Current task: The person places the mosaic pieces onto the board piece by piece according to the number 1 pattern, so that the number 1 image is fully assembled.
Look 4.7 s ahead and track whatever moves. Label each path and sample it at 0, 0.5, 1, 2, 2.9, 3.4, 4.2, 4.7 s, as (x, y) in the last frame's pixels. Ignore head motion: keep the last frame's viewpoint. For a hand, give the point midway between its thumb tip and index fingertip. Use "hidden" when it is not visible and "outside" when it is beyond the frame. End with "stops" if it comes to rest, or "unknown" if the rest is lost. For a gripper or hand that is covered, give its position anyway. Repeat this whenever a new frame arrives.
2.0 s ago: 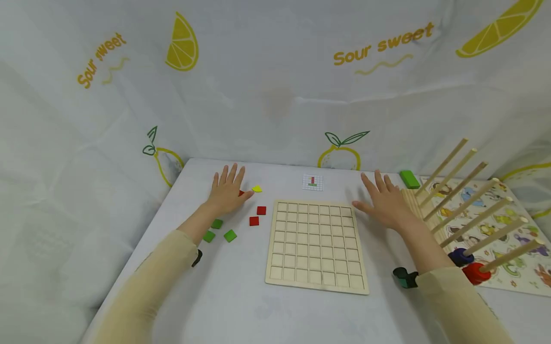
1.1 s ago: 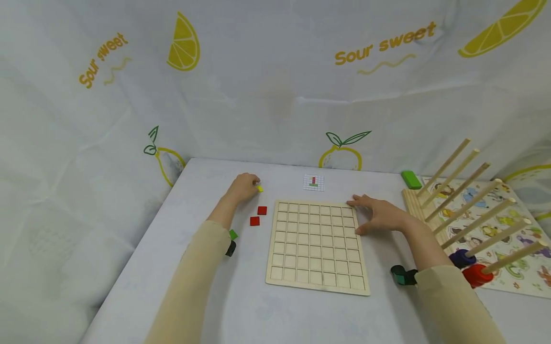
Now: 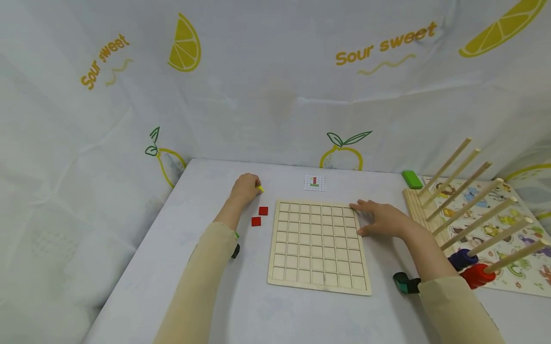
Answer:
yellow square mosaic tile: (261, 189) (260, 189) (267, 190) (282, 198) (303, 211) (306, 217) stops
left hand: (266, 190) (266, 189) (272, 189) (291, 200) (311, 209) (314, 214) stops

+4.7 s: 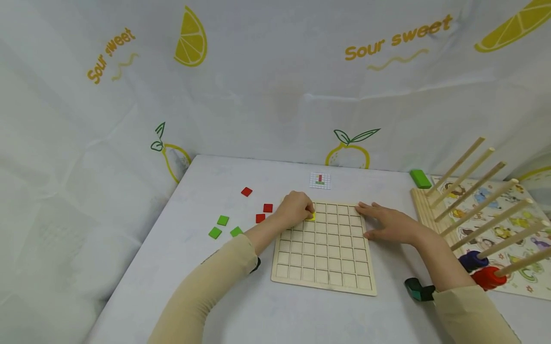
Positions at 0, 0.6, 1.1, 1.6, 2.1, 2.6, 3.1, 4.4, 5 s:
red square mosaic tile: (246, 191) (246, 191) (246, 191) (246, 191) (246, 191) (247, 190) (245, 191) (265, 189) (295, 196)
left hand: (321, 215) (302, 201) (265, 183) (247, 183) (251, 183) (254, 190) (252, 194) (271, 189) (302, 196)

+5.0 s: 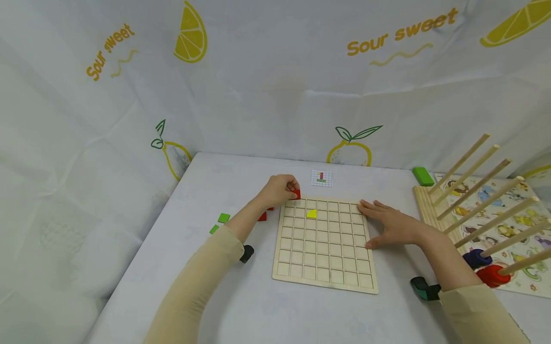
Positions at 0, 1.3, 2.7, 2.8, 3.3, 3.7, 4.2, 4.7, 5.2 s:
red square mosaic tile: (296, 194) (323, 213) stops
left hand: (303, 194) (331, 212) (300, 194) (293, 192) (274, 198) (274, 205) stops

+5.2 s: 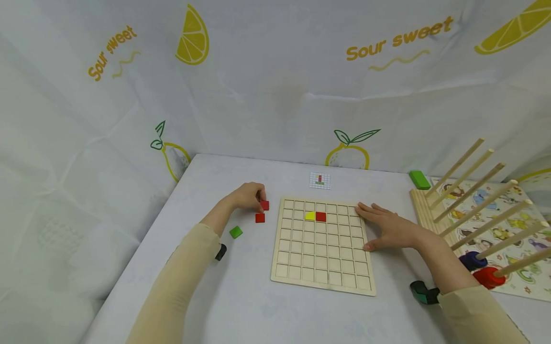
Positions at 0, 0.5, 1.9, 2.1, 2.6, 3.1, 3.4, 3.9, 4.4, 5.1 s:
red square mosaic tile: (264, 205) (268, 203) (318, 218) (323, 222) (321, 227) stops
left hand: (268, 206) (274, 202) (328, 217) (329, 221) (329, 226) (329, 226) (330, 225) (329, 226) (325, 219) (294, 202)

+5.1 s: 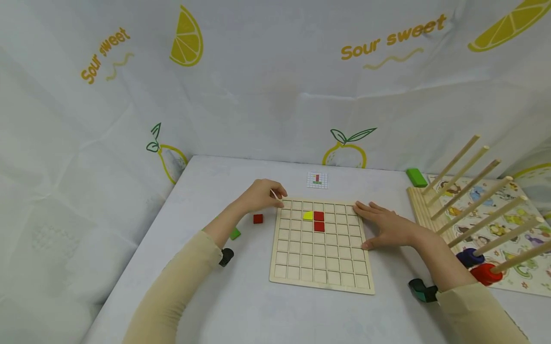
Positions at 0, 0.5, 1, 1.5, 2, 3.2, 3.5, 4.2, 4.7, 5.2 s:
red square mosaic tile: (257, 219) (257, 219) (257, 219) (257, 219) (258, 219) (258, 218) (264, 218) (293, 222) (312, 226) (320, 235)
left hand: (291, 202) (270, 206) (266, 218) (265, 220) (264, 221) (263, 219) (271, 217) (303, 223) (319, 225) (327, 234)

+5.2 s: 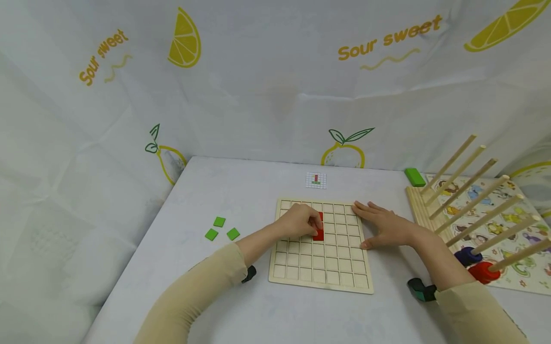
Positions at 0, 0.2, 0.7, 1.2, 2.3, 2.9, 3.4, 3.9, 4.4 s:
left hand: (326, 234) (326, 235) (326, 236) (326, 236) (277, 203) (230, 209) (225, 221) stops

